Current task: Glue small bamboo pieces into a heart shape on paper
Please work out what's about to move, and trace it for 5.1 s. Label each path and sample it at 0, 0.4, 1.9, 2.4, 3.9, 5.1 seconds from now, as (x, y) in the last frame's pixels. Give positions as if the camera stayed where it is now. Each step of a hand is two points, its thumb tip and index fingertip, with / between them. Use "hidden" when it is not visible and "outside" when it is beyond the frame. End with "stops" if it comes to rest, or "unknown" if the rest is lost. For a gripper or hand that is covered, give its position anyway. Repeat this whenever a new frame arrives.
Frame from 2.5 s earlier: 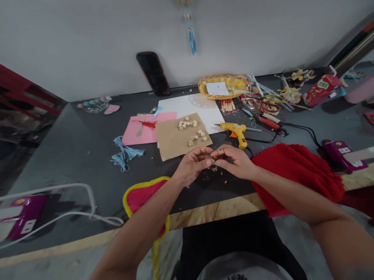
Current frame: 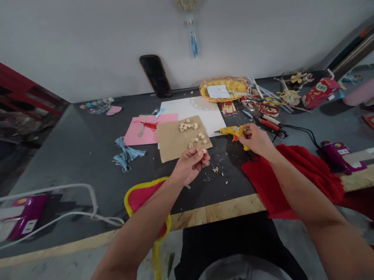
yellow hot glue gun: (236, 132) (245, 119) (230, 145) (229, 145) (233, 132) (233, 132)
small glued bamboo flower cluster: (205, 151) (202, 150) (195, 147) (195, 146) (199, 147) (214, 163)
left hand: (205, 153)/(205, 154) (202, 151)/(204, 152) (195, 147)/(195, 151) (195, 147)/(195, 149) (199, 149)/(200, 150) (215, 164)/(215, 165)
right hand: (239, 138)/(242, 130) (249, 125)/(245, 126) (232, 154)/(229, 160) (231, 155)/(229, 161) (224, 172)/(224, 170) (219, 163)/(218, 165)

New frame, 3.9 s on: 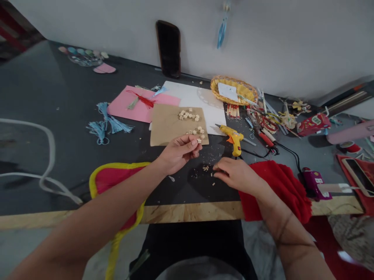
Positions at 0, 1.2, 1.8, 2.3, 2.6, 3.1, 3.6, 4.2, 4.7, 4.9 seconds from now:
small glued bamboo flower cluster: (199, 141) (210, 162) (211, 165) (211, 167) (211, 168) (211, 167) (212, 164) (221, 158) (212, 165) (212, 164)
left hand: (199, 143)/(198, 145) (212, 164)/(210, 164) (212, 167)/(208, 168) (212, 168)/(209, 168) (213, 170)/(208, 170) (213, 168)/(210, 168) (213, 166)/(211, 166) (212, 159)/(209, 162) (213, 166)/(211, 167) (213, 166)/(212, 165)
right hand: (215, 174)/(215, 172) (214, 164)/(214, 165) (212, 171)/(209, 161) (210, 171)/(209, 164) (210, 171)/(209, 166) (210, 170)/(209, 166) (210, 168)/(211, 165) (220, 163)/(220, 156) (212, 169)/(210, 163) (211, 169)/(209, 162)

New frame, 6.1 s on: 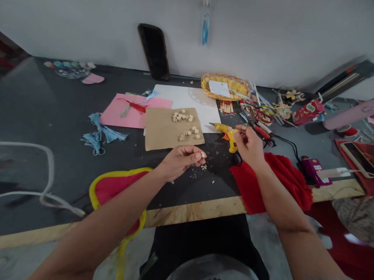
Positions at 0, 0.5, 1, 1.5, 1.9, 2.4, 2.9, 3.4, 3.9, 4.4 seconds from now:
yellow hot glue gun: (228, 132) (229, 129) (240, 134) (231, 128) (232, 131) (226, 142) (224, 142) stops
small glued bamboo flower cluster: (203, 155) (202, 153) (194, 146) (189, 141) stops
left hand: (203, 157)/(204, 157) (202, 156)/(203, 154) (194, 149)/(194, 147) (189, 143)/(189, 142) (190, 144)/(190, 143) stops
right hand: (235, 135)/(235, 130) (232, 137)/(239, 132) (243, 140)/(236, 136) (237, 143)/(241, 135) (237, 142)/(231, 138) (234, 148)/(222, 151) (232, 150)/(222, 156) stops

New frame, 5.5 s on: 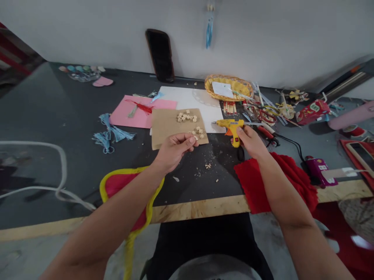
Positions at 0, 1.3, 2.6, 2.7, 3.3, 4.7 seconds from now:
small glued bamboo flower cluster: (196, 138) (209, 158) (210, 160) (210, 160) (210, 160) (211, 164)
left hand: (198, 139)/(197, 141) (212, 158)/(211, 161) (212, 161)/(210, 163) (212, 161)/(210, 163) (213, 160)/(210, 165) (215, 164)/(208, 168)
right hand: (238, 127)/(237, 130) (214, 160)/(212, 162) (214, 161)/(214, 162) (215, 161)/(214, 162) (211, 165)/(211, 160) (209, 168)/(212, 165)

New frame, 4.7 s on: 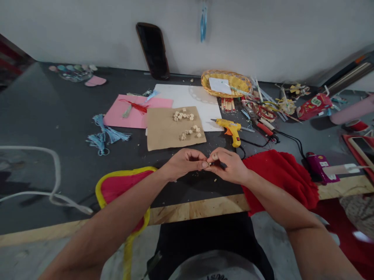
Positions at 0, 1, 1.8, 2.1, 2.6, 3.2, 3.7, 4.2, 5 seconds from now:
yellow hot glue gun: (231, 128) (231, 128) (233, 132) (230, 133) (227, 137) (228, 137) (227, 137) (232, 127) (232, 129)
small glued bamboo flower cluster: (209, 164) (201, 150) (195, 143) (193, 142) (192, 141) (192, 141) (191, 139) (193, 139) (195, 142)
left hand: (211, 165)/(206, 168) (200, 152)/(202, 152) (194, 144)/(195, 146) (191, 144)/(192, 144) (192, 142)/(192, 142) (192, 143)/(192, 142) (192, 142)/(190, 143) (193, 140)/(191, 143) (194, 143)/(193, 145)
right hand: (206, 169)/(209, 165) (231, 139)/(238, 135) (237, 151)/(231, 138) (238, 144)/(232, 143) (235, 148)/(227, 147) (235, 149)/(227, 148) (233, 149)/(226, 150) (236, 127)/(236, 131) (217, 184)/(215, 184)

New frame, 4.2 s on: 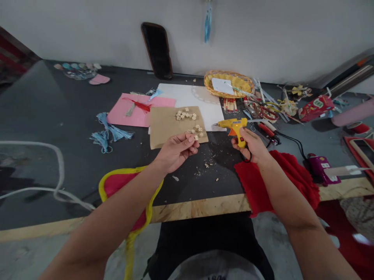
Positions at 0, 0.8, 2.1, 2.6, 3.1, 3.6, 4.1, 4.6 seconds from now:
small glued bamboo flower cluster: (196, 138) (198, 141) (210, 157) (211, 157) (210, 158) (212, 161) (212, 159) (217, 155)
tiny bamboo piece: (217, 180) (217, 179) (216, 155) (214, 156) hidden hidden hidden hidden
left hand: (196, 139)/(194, 142) (197, 142)/(196, 144) (211, 157)/(211, 158) (212, 157)/(210, 159) (212, 159)/(209, 160) (214, 163)/(208, 164) (213, 160)/(210, 161) (210, 155)/(210, 155)
right hand: (239, 127)/(238, 131) (219, 183)/(217, 183) (218, 158)/(216, 158) (216, 159)/(217, 163) (216, 162)/(215, 151) (210, 166)/(208, 161) (213, 161)/(211, 158) (218, 158)/(216, 153)

